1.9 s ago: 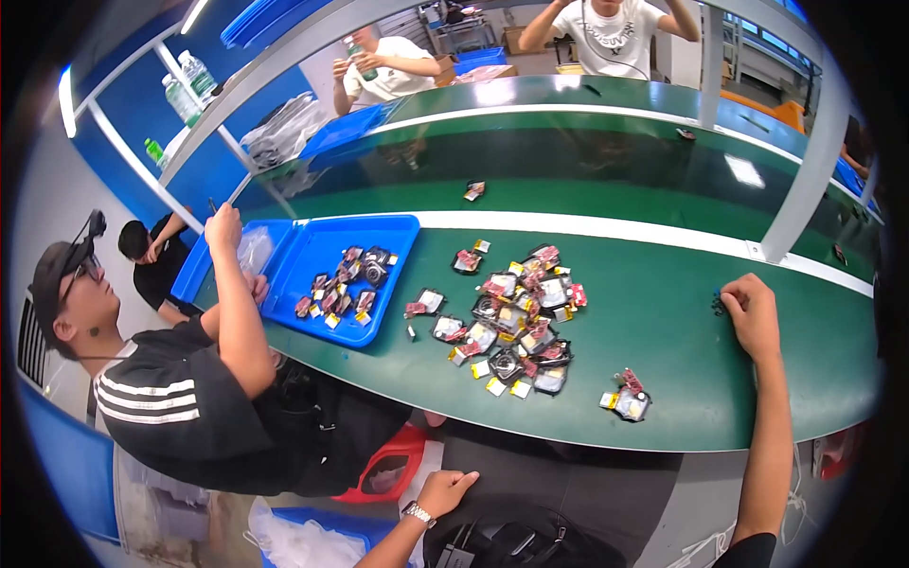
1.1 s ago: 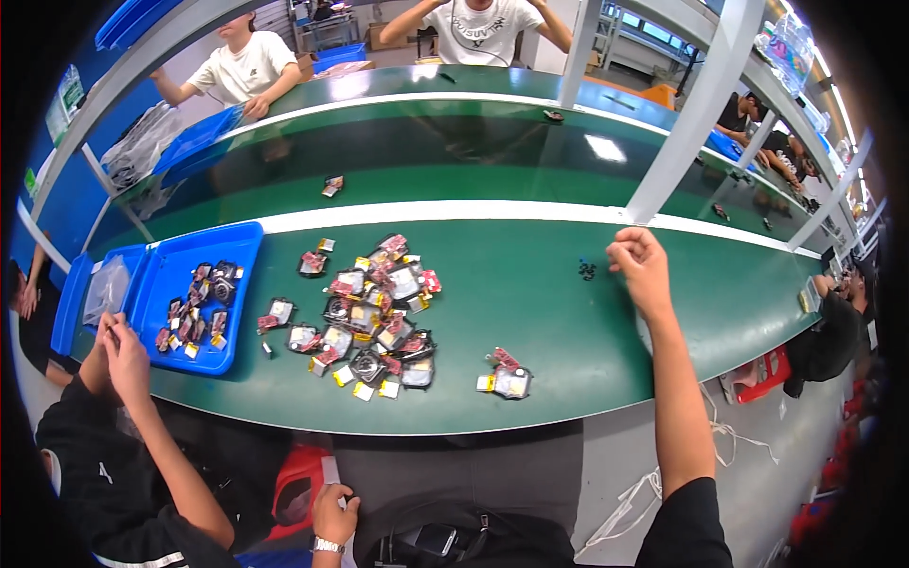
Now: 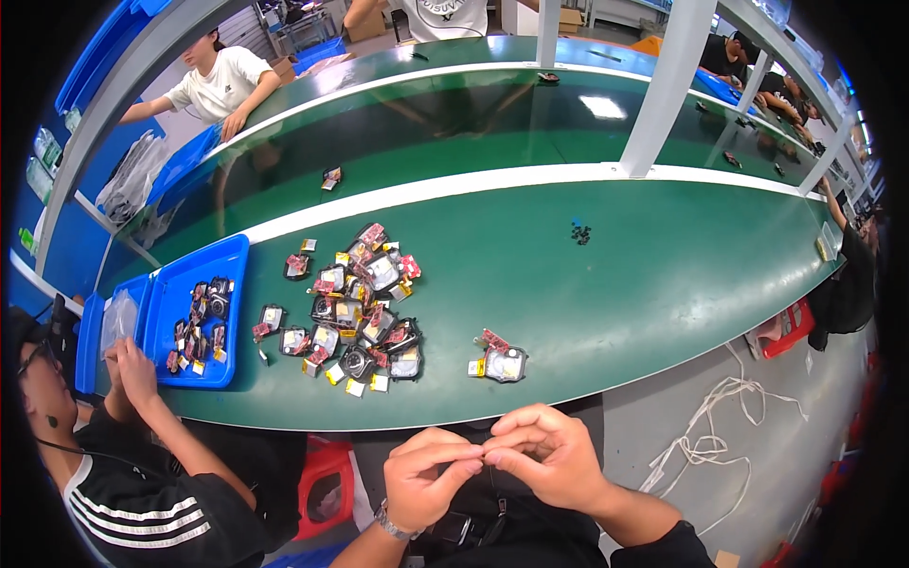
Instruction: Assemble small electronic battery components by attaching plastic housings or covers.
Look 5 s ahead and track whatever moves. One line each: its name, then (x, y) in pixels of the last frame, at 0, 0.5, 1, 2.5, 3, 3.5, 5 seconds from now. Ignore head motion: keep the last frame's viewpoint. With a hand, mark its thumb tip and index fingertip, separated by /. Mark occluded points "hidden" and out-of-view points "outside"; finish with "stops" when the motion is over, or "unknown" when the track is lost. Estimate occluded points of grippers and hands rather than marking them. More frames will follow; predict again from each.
black housing with red board and battery: (503, 364) (503, 364) (503, 361) (472, 399) stops
tiny dark plastic button: (483, 453) (466, 444) hidden (455, 391) (454, 391) (455, 397) hidden
left hand: (478, 464)/(476, 447) (467, 449)/(462, 439) (452, 400)/(449, 393) (448, 395)/(448, 385) (447, 397)/(448, 386) (450, 404)/(453, 388) (449, 405)/(453, 393)
right hand: (493, 453)/(493, 429) (470, 444)/(473, 417) (506, 353)/(513, 330) (486, 398)/(474, 389) stops

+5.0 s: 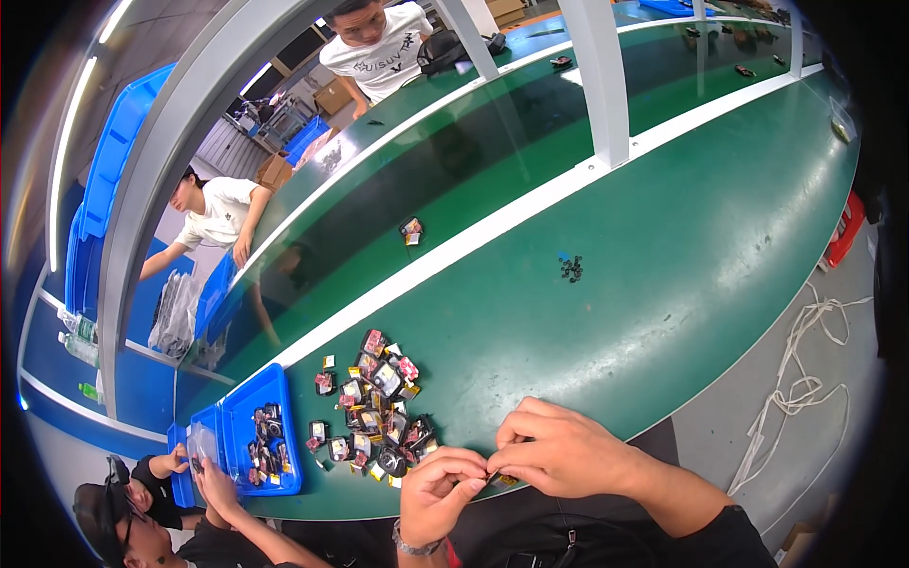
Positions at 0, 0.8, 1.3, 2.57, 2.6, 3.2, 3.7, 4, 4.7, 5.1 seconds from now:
black housing with red board and battery: (498, 476) (497, 476) (493, 470) (491, 513) (491, 512) (505, 504) (507, 504) (510, 503) (508, 511) (505, 515)
left hand: (481, 480)/(481, 470) (482, 482)/(480, 471) (487, 463)/(485, 443) (497, 500)/(498, 465) (496, 500)/(498, 466) (498, 500)/(505, 473) (499, 500)/(503, 474) (499, 503)/(503, 477) (504, 512)/(505, 493) (502, 514)/(505, 494)
right hand: (507, 474)/(499, 468) (507, 474)/(500, 469) (515, 471)/(505, 469) (519, 504)/(516, 499) (519, 504)/(517, 499) (518, 509)/(516, 501) (516, 510)/(503, 503) (520, 510)/(507, 501) (521, 521)/(510, 513) (519, 521)/(508, 516)

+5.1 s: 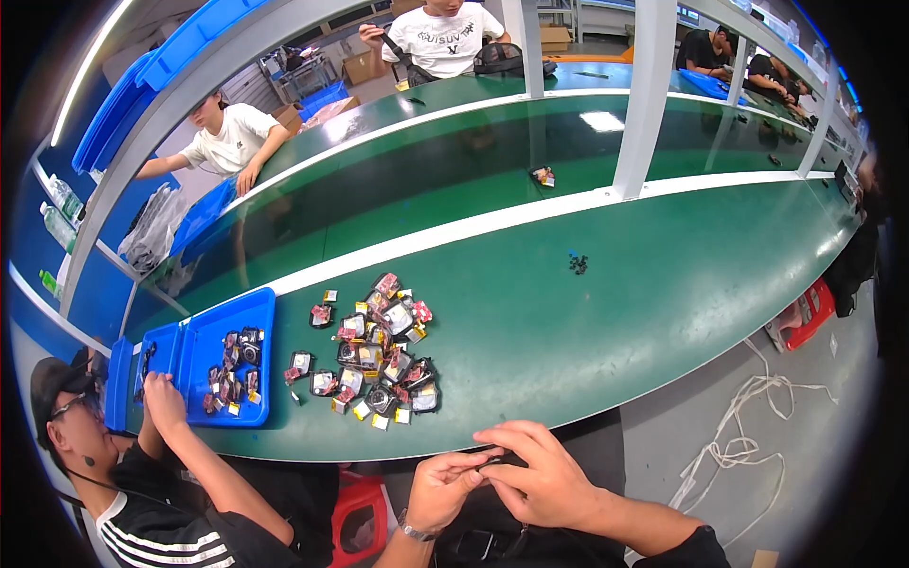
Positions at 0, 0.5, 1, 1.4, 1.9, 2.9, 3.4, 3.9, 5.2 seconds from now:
black housing with red board and battery: (498, 460) (506, 459) (493, 459) (484, 459) (481, 458) (492, 458) (493, 206) (514, 176) (514, 176)
black housing with red board and battery: (418, 373) (418, 373) (418, 373) (418, 373) (418, 373) (418, 373) (418, 373) (418, 373) (491, 365)
left hand: (475, 475)/(481, 456) (475, 481)/(479, 460) (476, 471)/(483, 448) (477, 468)/(482, 447) (482, 469)/(485, 446) (488, 466)/(485, 439) (467, 434)/(470, 427) (463, 435)/(469, 426) (442, 432)/(434, 414)
right hand: (496, 481)/(489, 471) (498, 480)/(495, 471) (504, 474)/(501, 462) (502, 474)/(499, 462) (503, 469)/(501, 457) (496, 460)/(495, 446) (498, 196)/(507, 191) (452, 292)/(449, 279) (504, 353)/(504, 343)

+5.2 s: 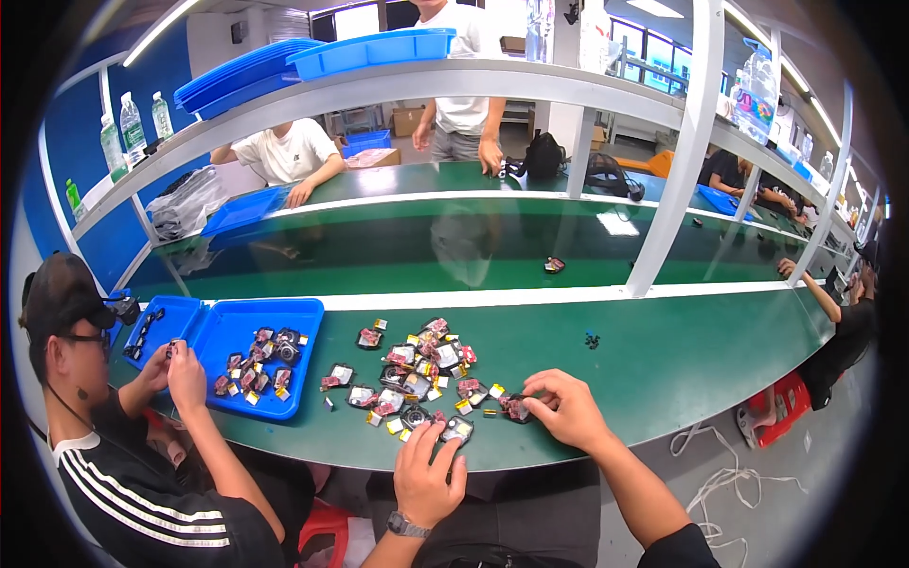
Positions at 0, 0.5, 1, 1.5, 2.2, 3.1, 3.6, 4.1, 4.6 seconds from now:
black housing with red board and battery: (516, 408) (553, 422) (546, 423) (536, 436) (540, 436) (516, 460) (512, 471) (503, 480) (502, 483)
left hand: (459, 461)/(457, 443) (453, 470)/(455, 453) (448, 471)/(455, 456) (485, 460)/(490, 448) (529, 426)/(528, 408) (503, 463)/(512, 444) (495, 480)/(504, 474) (485, 486)/(489, 465) (481, 493)/(481, 472)
right hand: (526, 401)/(527, 393) (560, 412)/(559, 405) (548, 437)/(549, 406) (541, 453)/(531, 413) (534, 450)/(540, 429) (528, 474)/(531, 465) (517, 488)/(514, 478) (505, 493)/(506, 481) (504, 504)/(503, 492)

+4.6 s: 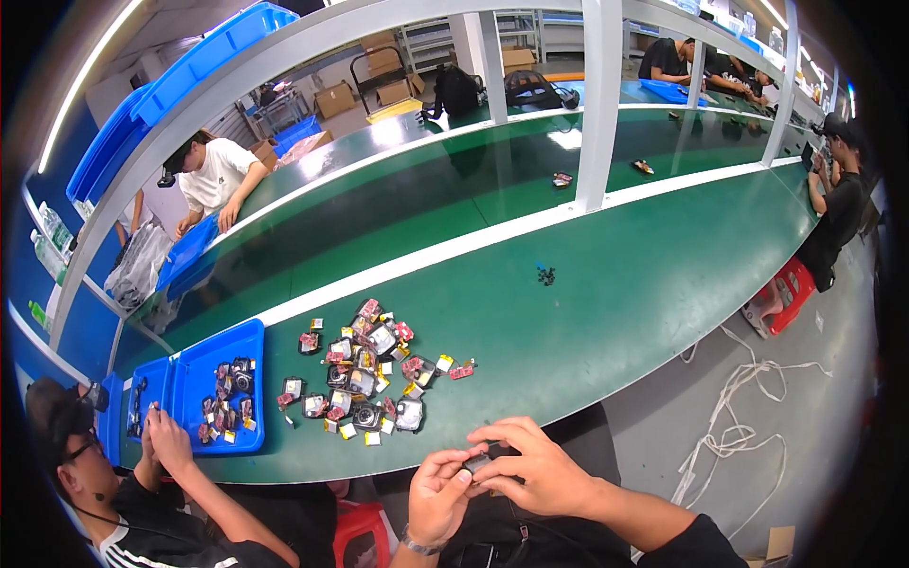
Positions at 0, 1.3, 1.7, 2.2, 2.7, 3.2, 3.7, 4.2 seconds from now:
black housing with red board and battery: (479, 461) (487, 469) (490, 466) (484, 466) (482, 465) (479, 460) (481, 461) (463, 310)
left hand: (463, 474)/(458, 452) (467, 479)/(468, 462) (465, 479)/(468, 462) (466, 477)/(466, 459) (466, 475)/(468, 457) (463, 471)/(462, 455) (458, 473)/(456, 455) (434, 471)/(430, 452)
right hand: (486, 484)/(481, 472) (490, 486)/(482, 475) (491, 483)/(484, 473) (491, 480)/(490, 470) (498, 478)/(490, 464) (496, 479)/(488, 463) (483, 478)/(483, 459) (465, 320)/(461, 297)

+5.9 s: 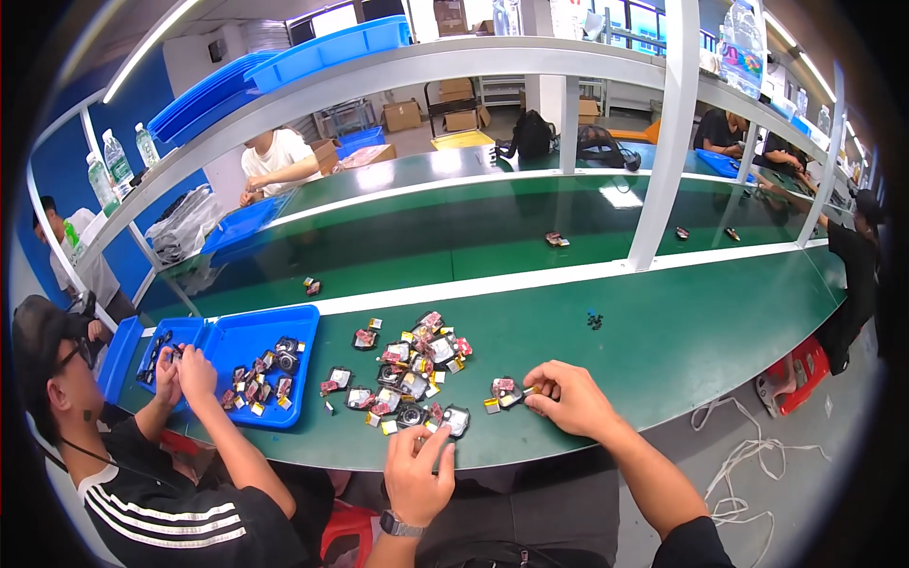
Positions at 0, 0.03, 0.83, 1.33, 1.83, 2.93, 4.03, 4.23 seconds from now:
black housing with red board and battery: (506, 390) (506, 390) (509, 399) (514, 404) (513, 405) (514, 457) (498, 459) (502, 462)
loose red circuit board with battery: (533, 390) (533, 391) (545, 396) (549, 378) (514, 359) stops
left hand: (448, 450)/(445, 430) (451, 450)/(448, 430) (490, 391)/(492, 372) (498, 405)/(500, 392) (451, 466)/(455, 453) (496, 452)/(503, 428) (481, 470)/(486, 451) (483, 471)/(489, 457)
right hand: (530, 399)/(529, 385) (531, 398)/(530, 384) (540, 381)/(537, 374) (544, 385)/(537, 362) (527, 384)/(519, 357) (507, 446)/(490, 427) (507, 485)/(503, 474) (521, 466)/(517, 457)

